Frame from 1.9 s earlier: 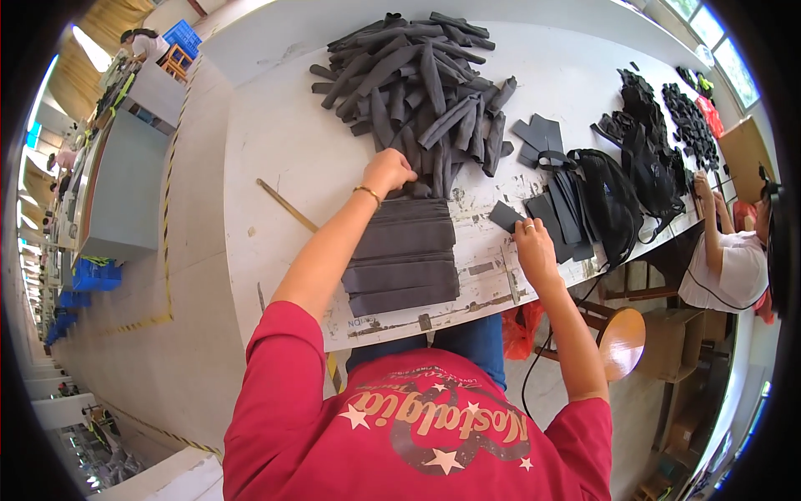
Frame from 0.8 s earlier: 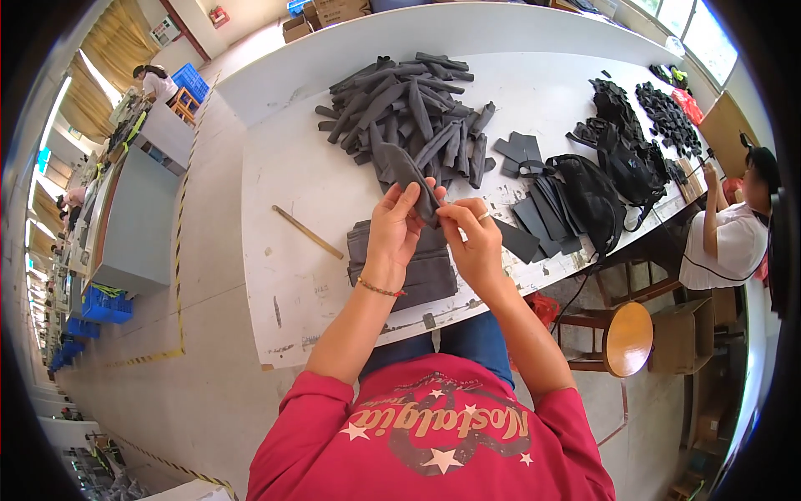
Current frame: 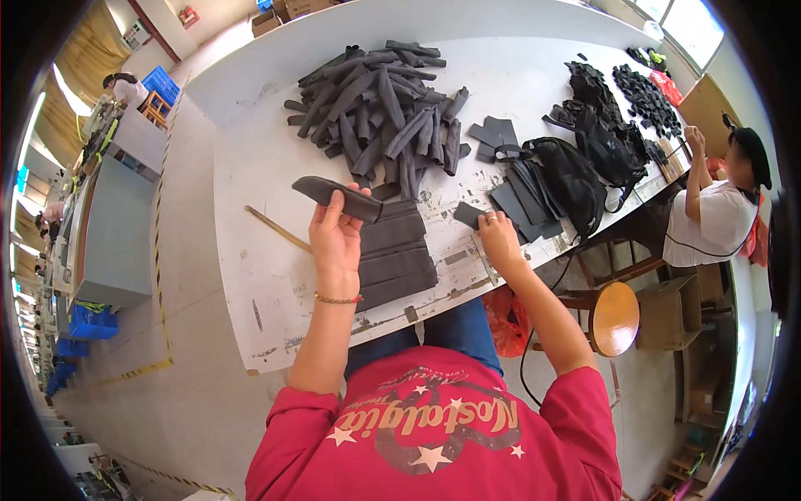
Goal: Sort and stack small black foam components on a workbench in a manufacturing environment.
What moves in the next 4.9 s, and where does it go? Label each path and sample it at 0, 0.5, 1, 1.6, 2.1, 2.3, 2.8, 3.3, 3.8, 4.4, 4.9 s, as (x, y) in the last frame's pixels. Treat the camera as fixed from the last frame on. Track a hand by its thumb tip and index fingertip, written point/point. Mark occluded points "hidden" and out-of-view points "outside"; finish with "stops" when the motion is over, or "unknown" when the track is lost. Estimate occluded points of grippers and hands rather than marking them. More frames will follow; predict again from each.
gray fabric sleeve: (338, 197) (334, 209) (357, 207) (367, 210) (370, 206) (359, 206) (353, 216) (362, 219) (359, 225) (354, 225) (349, 220)
black foam strip: (477, 219) (486, 251) (489, 246) (423, 236) (419, 224) (418, 225) (409, 243) hidden hidden hidden hidden
left hand: (335, 192)/(339, 187) (331, 205)/(336, 200) (353, 202)/(358, 195) (364, 200)/(369, 198) (370, 200)/(374, 197) (370, 205)/(373, 199) (381, 207)/(401, 202) (361, 202)/(380, 190) (377, 218)/(395, 206) (366, 218)/(384, 204) (363, 209)/(384, 195)
right hand: (479, 229)/(484, 222) (476, 261)/(479, 245) (499, 247)/(501, 228) (432, 252)/(427, 233) (439, 236)/(434, 219) (425, 243)/(423, 212) (410, 253)/(413, 235) (427, 252)/(429, 242) (415, 254)/(416, 250) (414, 256)/(415, 250) (398, 249)/(407, 239)

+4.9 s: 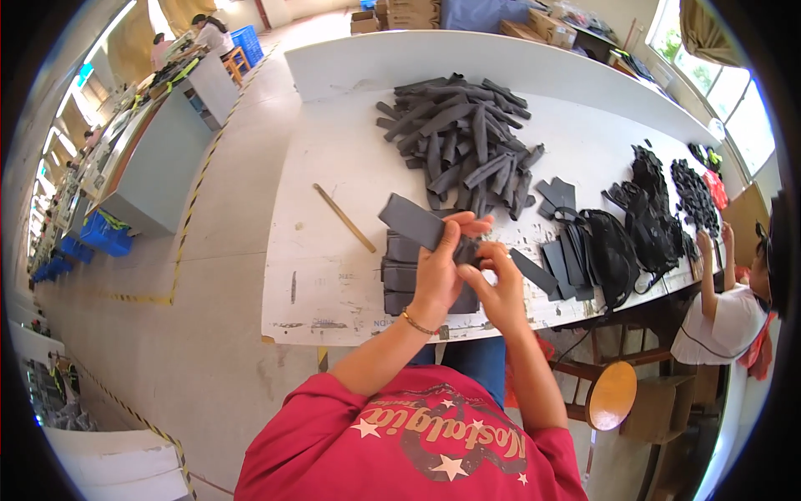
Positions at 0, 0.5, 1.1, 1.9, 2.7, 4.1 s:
gray fabric sleeve: (425, 228) (440, 238) (434, 243) (438, 253) (450, 255) (450, 255)
gray fabric sleeve: hidden hidden hidden hidden (484, 155) (451, 213)
black foam strip: (533, 271) (533, 271) (533, 271) (533, 271) (552, 246) (529, 263)
left hand: (449, 221)/(469, 216) (414, 213)/(427, 208) (397, 217)/(407, 211) (407, 223)/(401, 217) (477, 172)/(471, 172) (450, 204)/(460, 204)
right hand: (465, 267)/(475, 260) (486, 250)/(491, 248) (482, 257)/(482, 248) (485, 247)/(493, 246) (549, 265)/(549, 248) (511, 261)/(521, 245)

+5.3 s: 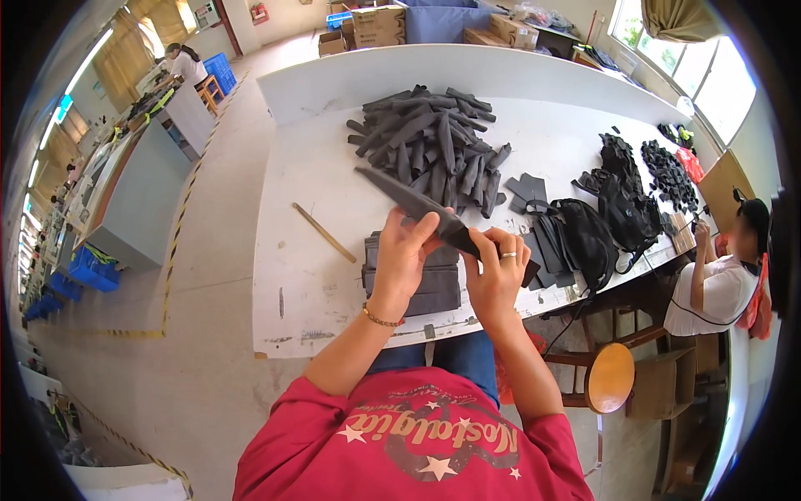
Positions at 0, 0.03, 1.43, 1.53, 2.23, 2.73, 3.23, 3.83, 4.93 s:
gray fabric sleeve: (411, 200) (412, 199) (393, 216) (404, 230) (386, 217) (400, 222) (405, 230) (399, 229) (434, 289)
black foam strip: (464, 239) (463, 240) (451, 258) (447, 256) (436, 251) hidden hidden hidden hidden
left hand: (429, 214)/(425, 202) (429, 214)/(424, 201) (428, 217)/(443, 220) (418, 218)/(435, 218) (419, 218)/(435, 223) (412, 209)/(432, 204) (421, 222)/(442, 217) (406, 211)/(429, 200) (449, 295)/(463, 316)
right hand: (468, 247)/(475, 231) (468, 248)/(475, 232) (456, 278)/(463, 262) (450, 273)/(455, 262) (444, 272)/(447, 266) (453, 263)/(457, 256) (450, 263)/(451, 256) (481, 254)/(487, 245) (477, 216)/(477, 214)

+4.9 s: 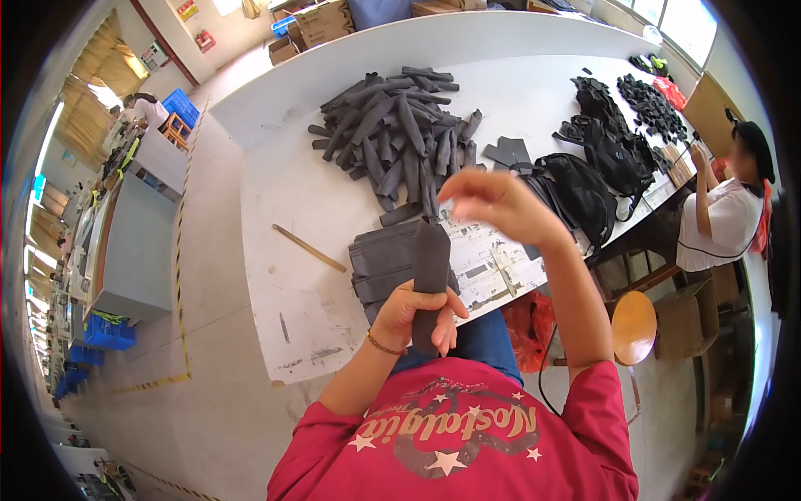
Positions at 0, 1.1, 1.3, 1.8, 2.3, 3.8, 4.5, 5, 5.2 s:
gray fabric sleeve: (429, 286) (381, 242) (378, 243) (378, 249) (407, 277) (418, 251) stops
gray fabric sleeve: hidden hidden hidden hidden hidden (418, 180) (385, 194) (398, 200) (401, 203)
black foam strip: hidden hidden hidden hidden (518, 236) (529, 227) (465, 235) (446, 221) (449, 218)
left hand: (441, 295)/(460, 314) (388, 230)/(410, 224) (386, 232)/(407, 223) (379, 232)/(401, 220) (364, 265)/(364, 263) (414, 182)/(414, 179) (383, 184)/(388, 185) (401, 190)/(404, 189) (402, 192)/(407, 191)
right hand: (451, 207)/(452, 204) (429, 282)/(425, 272) (426, 273)/(424, 270) (442, 262)/(437, 266) (452, 262)/(454, 263) (526, 228)/(529, 225) (462, 249)/(469, 220) (456, 233)/(458, 217) (463, 232)/(464, 215)

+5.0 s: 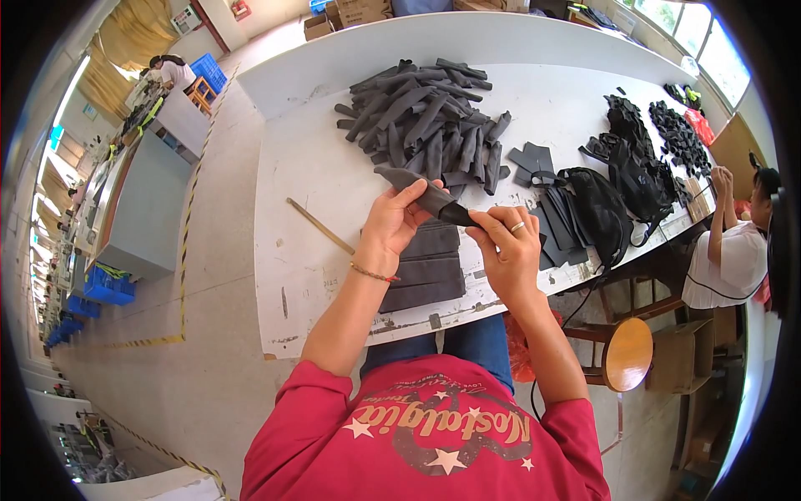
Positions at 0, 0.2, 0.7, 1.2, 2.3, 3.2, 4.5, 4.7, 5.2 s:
gray fabric sleeve: (416, 189) (418, 193) (389, 191) (384, 197) (397, 211) (389, 216) (397, 222) (393, 220) (406, 224)
black foam strip: (462, 217) (465, 215) (457, 226) (446, 230) hidden hidden hidden hidden hidden
left hand: (420, 179)/(423, 179) (421, 182)/(426, 181) (440, 187)/(440, 174) (421, 190)/(446, 191) (419, 202)/(440, 196) (396, 204)/(424, 203) (376, 194)/(394, 194) (365, 196)/(382, 195) (366, 196)/(387, 189)
right hand: (470, 231)/(475, 215) (477, 230)/(481, 214) (445, 238)/(462, 201) (456, 253)/(462, 238) (456, 248)/(457, 244) (454, 256)/(454, 254) (448, 257)/(449, 252) (440, 252)/(450, 242) (464, 224)/(457, 237)

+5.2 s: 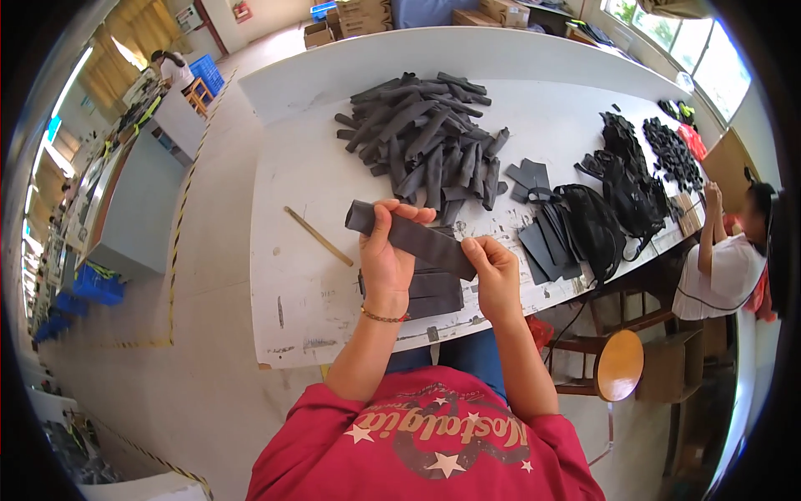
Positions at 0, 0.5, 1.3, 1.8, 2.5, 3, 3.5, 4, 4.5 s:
gray fabric sleeve: (412, 238) (417, 247) (428, 255) (428, 255) (428, 255) (428, 255) (428, 255) hidden hidden
gray fabric sleeve: hidden hidden hidden (430, 178) (402, 157) (415, 187) (429, 194) (402, 194) (401, 210)
black foam strip: hidden hidden (533, 249) (537, 245) (541, 237) (490, 242) (482, 227) (469, 236) (456, 242)
left hand: (375, 210)/(396, 204) (362, 210)/(381, 206) (396, 219)/(397, 216) (430, 188)/(416, 189) (396, 160)/(407, 172) (413, 184)/(423, 181) (429, 194)/(439, 188) (447, 200)/(458, 184) (421, 197)/(441, 195)
right hand: (468, 240)/(460, 252) (465, 252)/(469, 252) (479, 230)/(476, 230) (538, 257)/(541, 255) (540, 244)/(539, 231) (482, 258)/(495, 231) (486, 242)/(489, 225) (459, 249)/(474, 214) (463, 262)/(472, 242)

